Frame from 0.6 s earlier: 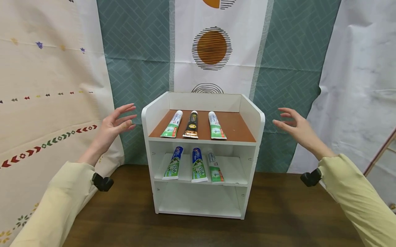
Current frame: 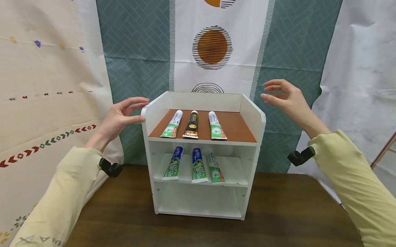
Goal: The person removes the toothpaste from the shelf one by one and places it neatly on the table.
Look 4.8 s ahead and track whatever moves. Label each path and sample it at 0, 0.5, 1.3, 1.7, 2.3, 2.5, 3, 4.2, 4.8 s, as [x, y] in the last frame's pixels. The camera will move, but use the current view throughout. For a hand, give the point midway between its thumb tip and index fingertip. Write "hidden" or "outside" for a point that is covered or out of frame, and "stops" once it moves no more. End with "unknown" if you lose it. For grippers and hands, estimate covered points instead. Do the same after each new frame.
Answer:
white and green toothpaste tube: [215, 126] [215, 126] [215, 126] [213, 127] [212, 119] [213, 114] [231, 104] [281, 124] [279, 166]
right hand: [263, 90] [225, 99] [212, 122] [209, 123] [210, 115] [212, 111] [230, 101] [282, 123] [277, 165]

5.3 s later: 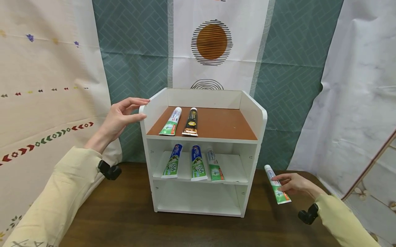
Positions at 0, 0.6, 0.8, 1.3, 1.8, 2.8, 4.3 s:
white and green toothpaste tube: [276, 185] [271, 197] stops
right hand: [274, 186] [270, 198] [268, 199] [268, 199] [270, 200] [274, 196] [273, 88]

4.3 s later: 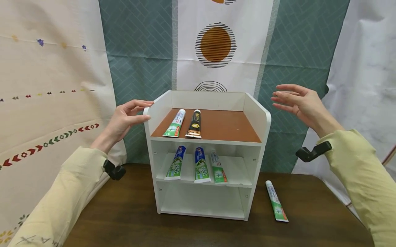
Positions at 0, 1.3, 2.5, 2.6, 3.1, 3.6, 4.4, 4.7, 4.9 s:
black and gold toothpaste tube: [196, 123] [195, 123] [195, 122] [197, 119] [210, 107] [233, 94] [276, 102] [282, 119] [283, 129]
right hand: [277, 90] [197, 118] [192, 118] [194, 117] [207, 104] [231, 92] [279, 101] [284, 118] [285, 131]

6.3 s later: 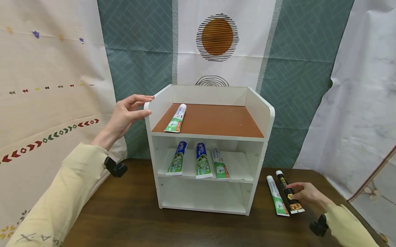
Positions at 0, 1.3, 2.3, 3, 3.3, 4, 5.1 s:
right hand: [289, 194] [290, 198] [291, 194] [286, 143] [282, 117] [253, 78] [177, 116]

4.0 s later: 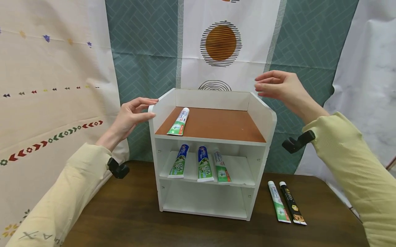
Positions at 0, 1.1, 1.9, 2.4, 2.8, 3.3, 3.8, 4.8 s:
white and green toothpaste tube: [180, 121] [180, 122] [177, 128] [186, 116] [201, 106] [236, 91] [273, 89] [311, 160]
right hand: [255, 83] [181, 119] [172, 122] [185, 115] [200, 105] [235, 90] [276, 88] [312, 163]

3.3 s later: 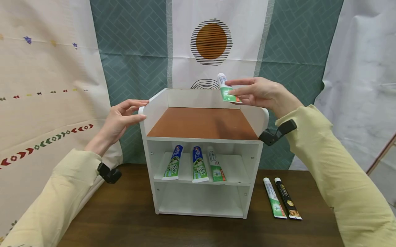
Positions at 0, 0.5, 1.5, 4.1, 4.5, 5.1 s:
white and green toothpaste tube: [226, 90] [264, 86] [304, 156] hidden [296, 198] [296, 198]
right hand: [226, 88] [267, 85] [305, 159] unknown

